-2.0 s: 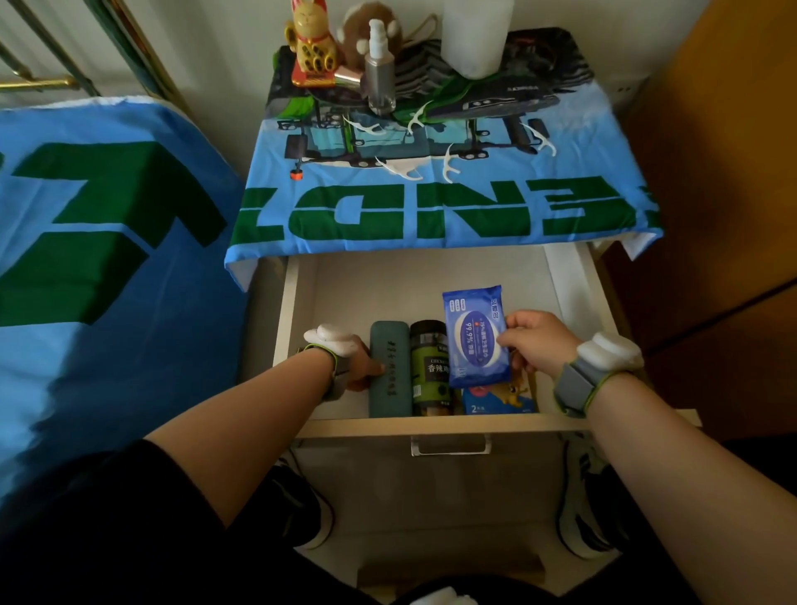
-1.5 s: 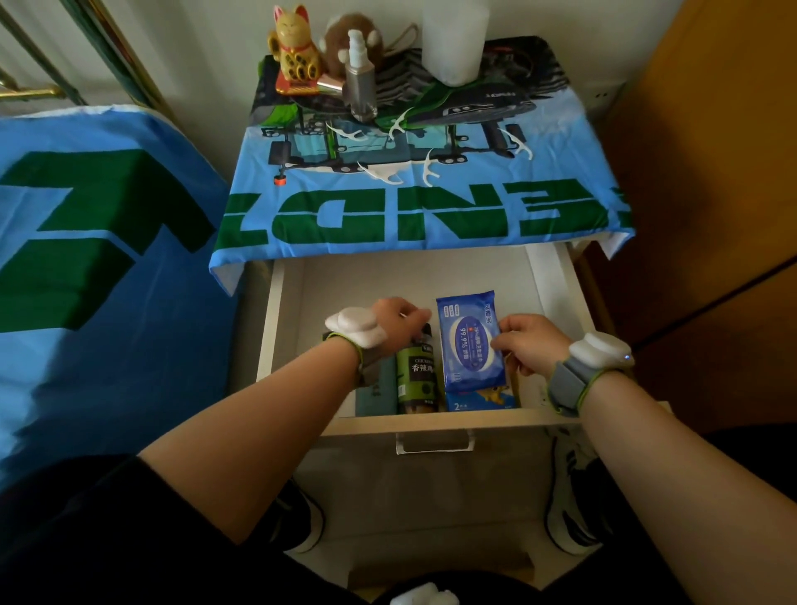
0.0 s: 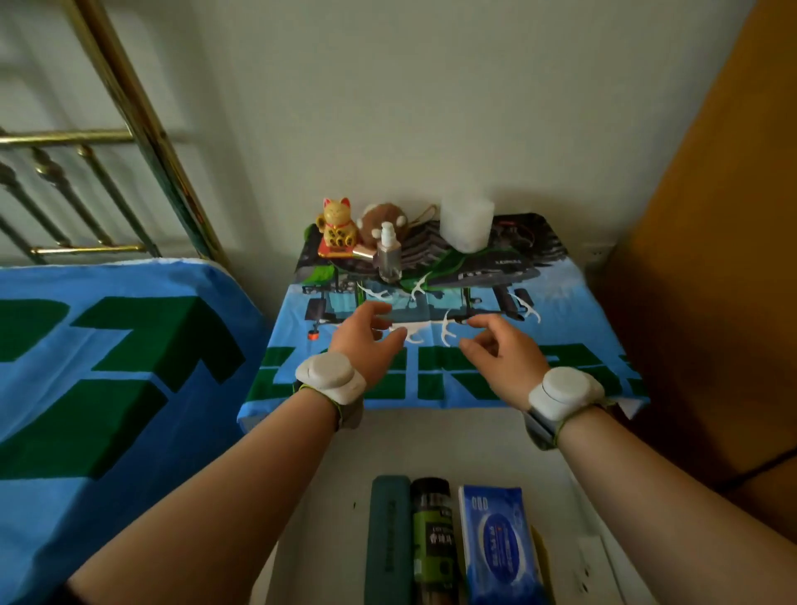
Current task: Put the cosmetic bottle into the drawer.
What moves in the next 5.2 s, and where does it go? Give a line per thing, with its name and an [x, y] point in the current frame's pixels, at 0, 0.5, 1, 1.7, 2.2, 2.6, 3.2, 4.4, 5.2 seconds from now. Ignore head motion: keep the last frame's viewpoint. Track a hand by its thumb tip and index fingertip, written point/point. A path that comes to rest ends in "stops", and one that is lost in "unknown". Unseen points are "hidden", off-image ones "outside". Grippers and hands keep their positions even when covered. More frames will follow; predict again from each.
cosmetic pump bottle: [389, 256] [389, 256] [390, 254] [319, 268] [309, 272] [303, 278] [301, 339] [278, 371] [331, 488]
rose-gold bottle cap: [364, 252] [364, 252] [363, 252] [362, 253] [363, 255] [351, 246] [342, 290] [326, 338] [360, 432]
left hand: [403, 325]/[391, 304] [392, 268]/[372, 250] [397, 255]/[382, 244] [329, 274]/[314, 263] [321, 276]/[306, 264] [316, 283]/[303, 273] [315, 340]/[309, 327] [305, 358]/[308, 357] [301, 404]/[309, 395]
right hand: [459, 336]/[464, 319] [413, 277]/[422, 258] [416, 280]/[421, 263] [368, 262]/[376, 247] [363, 264]/[372, 253] [348, 257]/[345, 245] [335, 308]/[334, 272] [321, 359]/[315, 322] [349, 457]/[345, 415]

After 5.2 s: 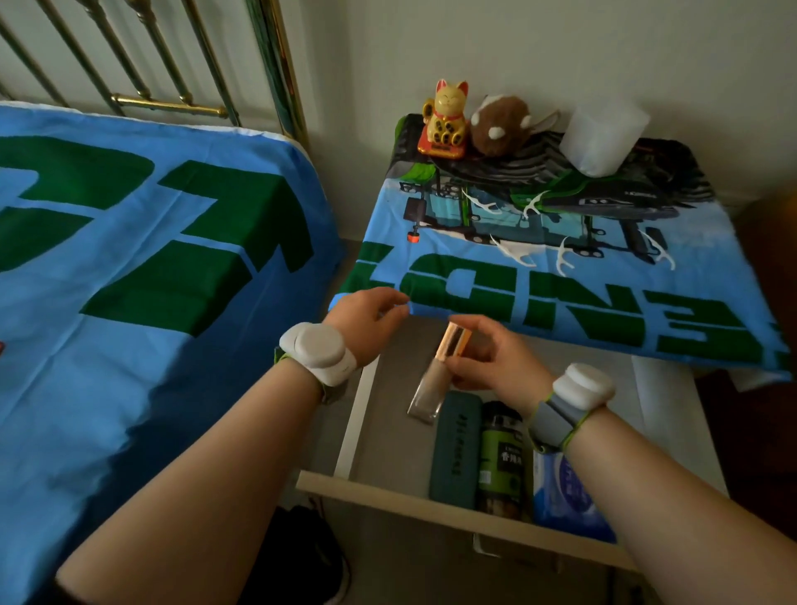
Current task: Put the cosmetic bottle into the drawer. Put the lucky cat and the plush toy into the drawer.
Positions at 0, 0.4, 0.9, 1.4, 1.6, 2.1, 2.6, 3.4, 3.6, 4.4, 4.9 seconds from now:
cosmetic pump bottle: [431, 388] [418, 450] [421, 460] stops
rose-gold bottle cap: [453, 342] [425, 410] [428, 421] stops
golden lucky cat figurine: [445, 120] [445, 120] [445, 120] [445, 120] [445, 120] [445, 120] [445, 120] [447, 118] [448, 117] [454, 61] [438, 160]
brown hedgehog plush toy: [499, 126] [499, 126] [499, 126] [499, 126] [499, 126] [499, 126] [499, 126] [495, 128] [502, 128] [555, 29] [589, 79]
left hand: [404, 301]/[408, 294] [405, 336]/[410, 319] [408, 363]/[417, 344] [413, 356]/[424, 335] [427, 329]/[435, 311] [464, 183]/[456, 151] [459, 134]/[440, 104] [457, 125]/[423, 87] [467, 120]/[433, 90] [476, 56]/[444, 22] [472, 155]/[435, 110]
right hand: [446, 363]/[445, 321] [419, 425]/[416, 387] [422, 435]/[425, 413] [428, 426]/[421, 389] [435, 381]/[430, 344] [517, 202]/[527, 166] [509, 125]/[532, 82] [479, 139]/[508, 101] [488, 140]/[534, 92] [529, 67]/outside [556, 119]/[629, 34]

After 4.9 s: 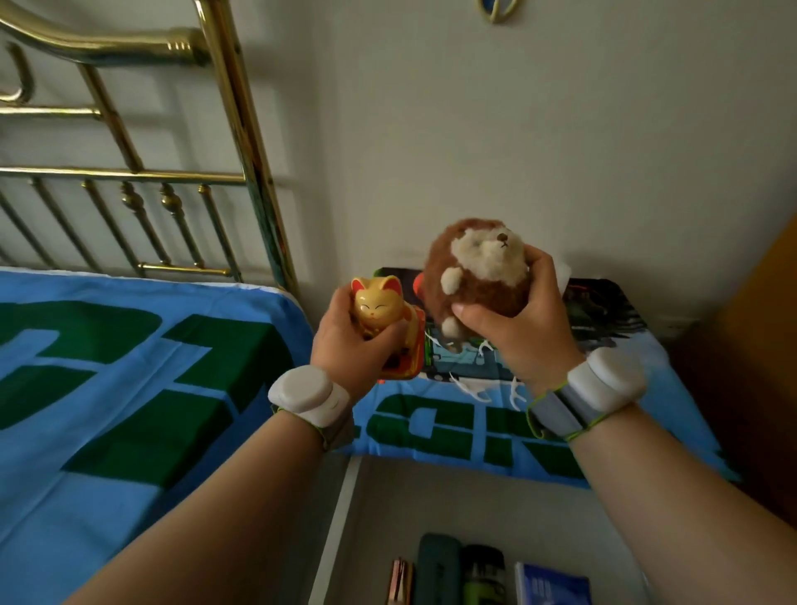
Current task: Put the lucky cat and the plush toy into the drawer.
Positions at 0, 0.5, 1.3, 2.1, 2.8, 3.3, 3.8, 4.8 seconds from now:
golden lucky cat figurine: [382, 324] [376, 481] [375, 511] [385, 521] [388, 495] [390, 507] stops
brown hedgehog plush toy: [477, 276] [460, 464] [437, 593] [437, 591] [437, 591] [437, 591] [404, 588] [368, 579]
left hand: [407, 321]/[377, 290] [397, 487]/[371, 451] [386, 524]/[365, 479] [391, 535]/[374, 487] [362, 507]/[355, 461] [369, 514]/[364, 467] [363, 512]/[357, 468] [423, 443]/[413, 400]
right hand: [455, 304]/[498, 247] [440, 501]/[471, 432] outside/[453, 543] [375, 535]/[380, 483] [387, 498]/[394, 456] [401, 514]/[415, 469] outside/[402, 529] [451, 443]/[464, 399]

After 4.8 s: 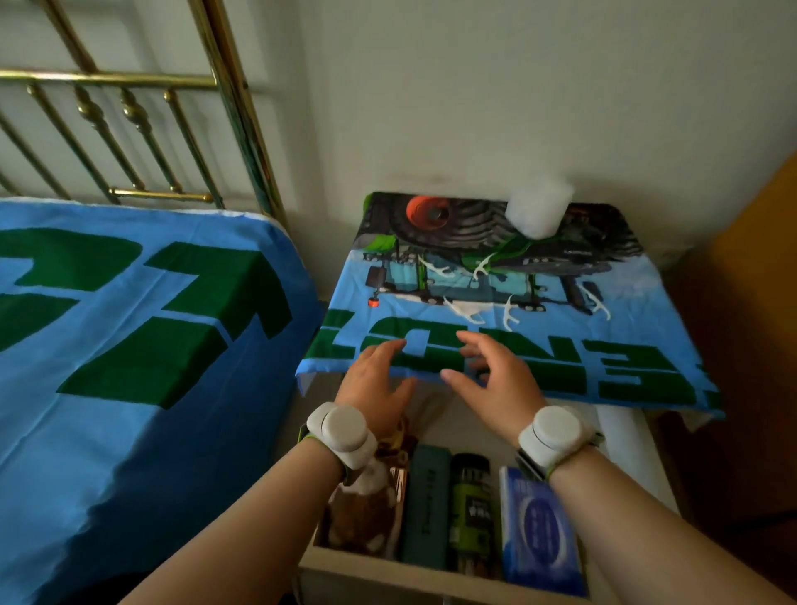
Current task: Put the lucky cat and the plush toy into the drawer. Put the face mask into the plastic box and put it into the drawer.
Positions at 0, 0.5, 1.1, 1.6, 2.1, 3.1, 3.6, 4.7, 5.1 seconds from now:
translucent plastic box with hinged lid: [538, 207] [538, 207] [534, 207] [502, 202] [434, 267] [405, 336] [386, 314] [376, 304] [379, 303]
white dental floss pick: [435, 268] [435, 268] [435, 268] [435, 268] [435, 268] [435, 268] [435, 268] [429, 269] [421, 251]
white dental floss pick: [482, 266] [482, 266] [482, 266] [482, 266] [482, 266] [482, 266] [482, 266] [428, 266] [421, 245]
left hand: [414, 372]/[404, 331] [486, 260]/[472, 229] [496, 227]/[487, 203] [492, 214]/[468, 190] [441, 256]/[406, 250] [407, 338]/[352, 259] [401, 329]/[347, 258] [393, 315]/[328, 249] [394, 316]/[329, 248]
right hand: [442, 372]/[456, 330] [530, 248]/[544, 225] [522, 203]/[560, 174] [515, 189]/[538, 161] [447, 234]/[439, 230] [446, 223]/[416, 271] [452, 271]/[449, 283] [433, 274]/[437, 269] [427, 260]/[429, 264]

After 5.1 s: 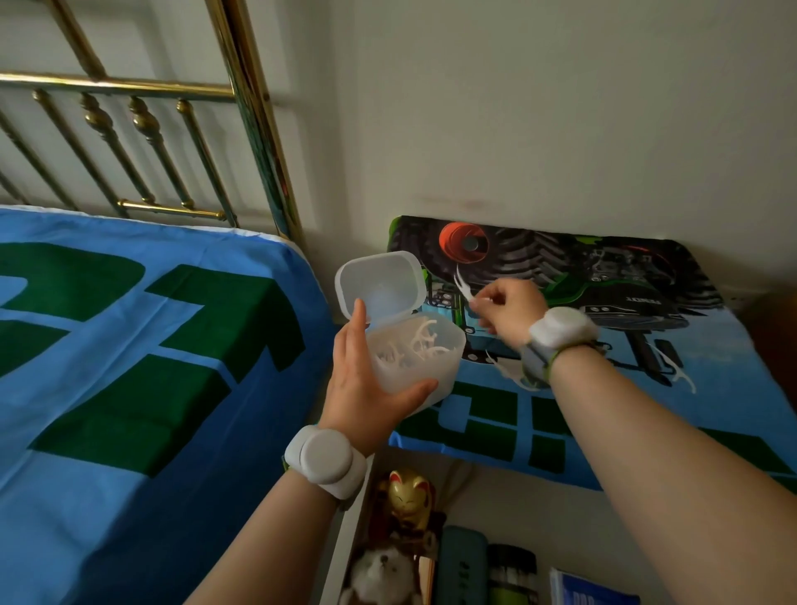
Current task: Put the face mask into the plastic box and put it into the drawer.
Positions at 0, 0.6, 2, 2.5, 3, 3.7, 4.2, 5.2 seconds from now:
translucent plastic box with hinged lid: [415, 361] [439, 374] [497, 387] [496, 390] [491, 390] [501, 394] [518, 403] [644, 375]
white dental floss pick: [511, 374] [511, 374] [565, 368] [561, 361] [563, 337] [509, 381] hidden hidden
white dental floss pick: [564, 382] [564, 382] [564, 382] [565, 368] [570, 336] [514, 368] hidden hidden
left hand: [434, 381]/[358, 292] [458, 406]/[394, 302] [515, 420]/[449, 308] [511, 422]/[446, 311] [509, 422]/[442, 309] [517, 431]/[458, 313] [535, 438]/[472, 317] [660, 409]/[597, 295]
right hand: [470, 301]/[472, 307] [428, 341]/[423, 328] [566, 377]/[568, 381] [559, 385]/[565, 389] [568, 361]/[578, 358] [506, 383]/[502, 378] [527, 350]/[520, 343] [669, 366]/[677, 380]

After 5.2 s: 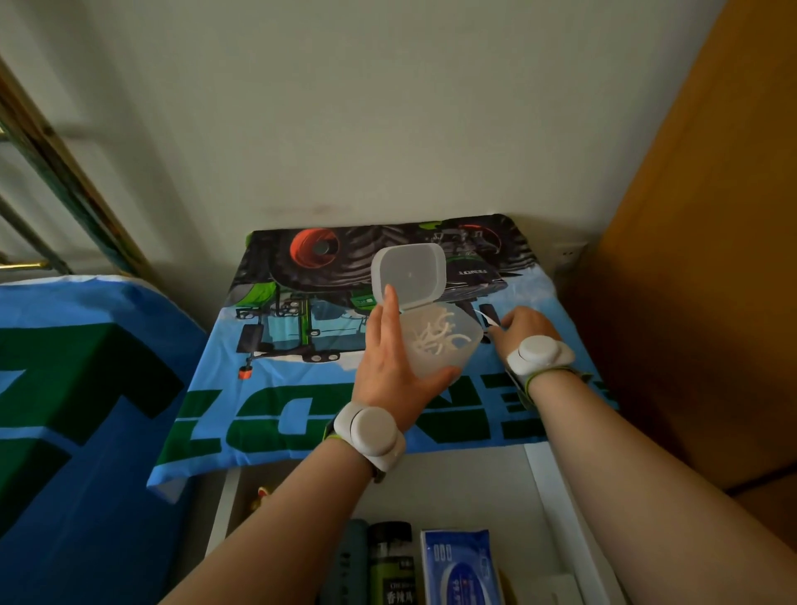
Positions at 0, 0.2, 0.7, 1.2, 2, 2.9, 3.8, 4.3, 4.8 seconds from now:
translucent plastic box with hinged lid: [438, 341] [437, 340] [437, 339] [426, 356] [402, 480] [381, 518] [377, 531] [358, 562] [357, 549]
white dental floss pick: [491, 321] [484, 321] [488, 329] [444, 330] hidden hidden hidden hidden hidden
left hand: [458, 366]/[387, 280] [454, 365]/[384, 280] [455, 367]/[383, 281] [446, 386]/[375, 287] [414, 496]/[324, 382] [375, 536]/[330, 438] [361, 529]/[328, 472] [343, 549]/[316, 502] [340, 531]/[314, 494]
right hand: [490, 325]/[499, 335] [492, 326]/[497, 336] [497, 330]/[496, 331] [460, 320]/[455, 324] [471, 382]/[472, 345] [426, 442]/[390, 443] [398, 511]/[404, 460] [374, 547]/[398, 487] [376, 533]/[400, 485]

